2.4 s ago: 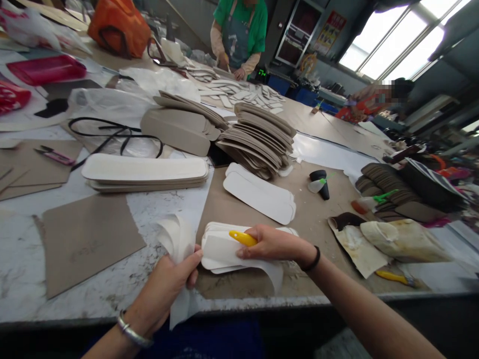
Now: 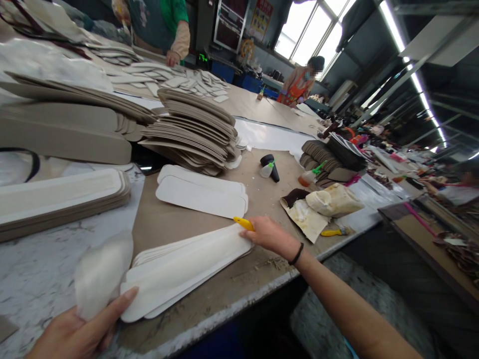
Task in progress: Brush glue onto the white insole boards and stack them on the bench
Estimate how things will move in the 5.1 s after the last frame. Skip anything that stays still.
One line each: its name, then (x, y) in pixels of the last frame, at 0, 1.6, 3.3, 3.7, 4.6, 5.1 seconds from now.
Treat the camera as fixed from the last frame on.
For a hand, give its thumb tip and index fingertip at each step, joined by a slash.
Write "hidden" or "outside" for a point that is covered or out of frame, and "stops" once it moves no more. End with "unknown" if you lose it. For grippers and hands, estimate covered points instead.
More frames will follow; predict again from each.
yellow-handled glue brush: (246, 224) (265, 279) (257, 233) (221, 285) (248, 273) (273, 280)
bunch of thin white fabric strips: (103, 278) (41, 335) hidden (75, 313) (87, 310) (88, 311)
white insole board: (186, 272) (178, 284) (188, 225) stops
white insole board: hidden (192, 249) (196, 284) (190, 297) stops
thin white fabric strip: (186, 268) (179, 286) (188, 225) stops
left hand: (138, 286)/(99, 342) (104, 308)/(102, 305) unknown
right hand: (242, 232)/(247, 231) (245, 257)/(254, 260) (247, 235)/(256, 246) (208, 275)/(206, 282) (234, 270)/(238, 271) (263, 270)/(257, 268)

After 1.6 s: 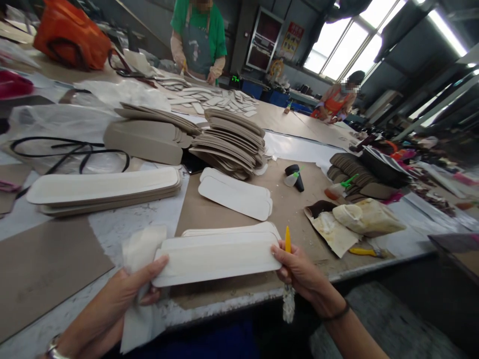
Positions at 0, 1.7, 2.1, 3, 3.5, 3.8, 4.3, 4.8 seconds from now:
yellow-handled glue brush: (288, 271) (280, 235) (256, 256) (272, 263) (295, 271) (272, 301) (231, 300) (286, 284)
bunch of thin white fabric strips: (142, 264) hidden (152, 262) (156, 263) (156, 264) (156, 265) stops
white insole board: (217, 258) (223, 216) stops
white insole board: (228, 232) (223, 271) stops
thin white fabric strip: (217, 259) (223, 216) stops
right hand: (271, 247)/(278, 256) (270, 235)/(278, 247) (248, 244)/(242, 256) (261, 258)/(263, 261) (286, 262)/(281, 260) (268, 285)/(262, 278) (226, 297)/(222, 292) (275, 273)/(268, 269)

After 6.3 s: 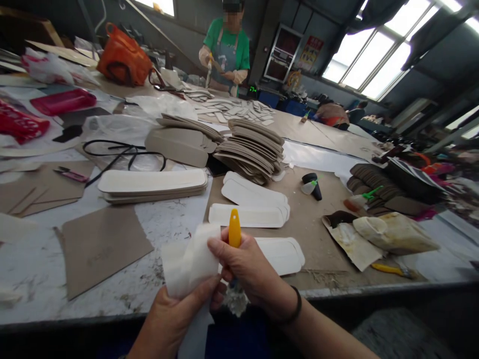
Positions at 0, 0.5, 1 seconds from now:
yellow-handled glue brush: (235, 254) (294, 243) (237, 250)
bunch of thin white fabric strips: (189, 271) (164, 270) (186, 259)
thin white fabric strip: (207, 249) (286, 280) (265, 287)
left hand: (220, 275)/(217, 276) (195, 267)/(191, 279) (210, 260)/(198, 290)
right hand: (208, 238)/(219, 248) (263, 251)/(270, 261) (229, 264)/(236, 271)

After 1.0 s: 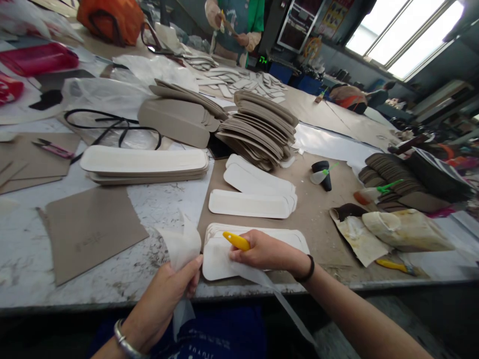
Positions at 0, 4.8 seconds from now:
yellow-handled glue brush: (239, 242) (319, 255)
white insole board: (251, 257) (241, 238)
thin white fabric strip: (268, 284) (240, 238)
right hand: (230, 257)/(237, 264) (304, 228)/(302, 240)

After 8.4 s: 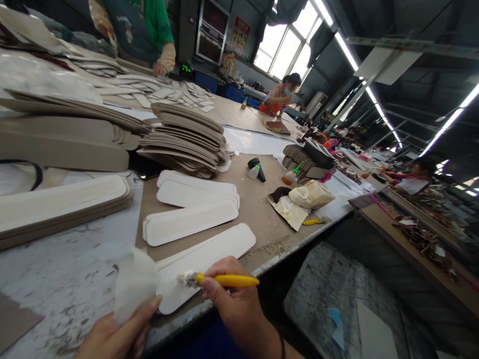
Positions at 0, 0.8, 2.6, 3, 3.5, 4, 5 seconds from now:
yellow-handled glue brush: (218, 280) (255, 243) (232, 231) (199, 247) (196, 247) (197, 245) (190, 250)
bunch of thin white fabric strips: hidden (136, 282) hidden (116, 303) (115, 295) (116, 291) (125, 283)
thin white fabric strip: hidden hidden (227, 262) (223, 270) (220, 269) (218, 269) (215, 272)
right hand: (204, 278)/(203, 282) (249, 239)/(244, 241) (207, 250)/(215, 251) (193, 265)/(201, 269) (194, 261)/(200, 265) (194, 260)/(199, 264) (187, 262)/(196, 263)

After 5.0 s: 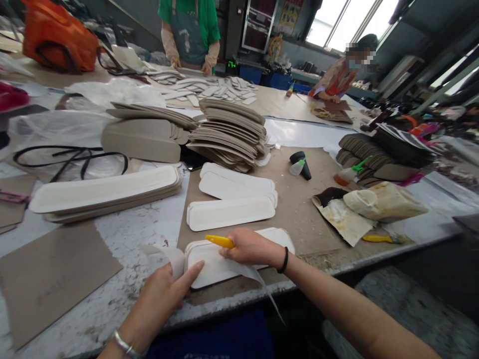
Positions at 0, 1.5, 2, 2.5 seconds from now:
yellow-handled glue brush: (222, 242) (279, 236) (284, 234) (292, 241)
thin white fabric strip: (245, 269) (230, 260) stops
right hand: (218, 254)/(227, 256) (284, 240)/(286, 241) (288, 237)/(289, 238) (290, 241)/(286, 240)

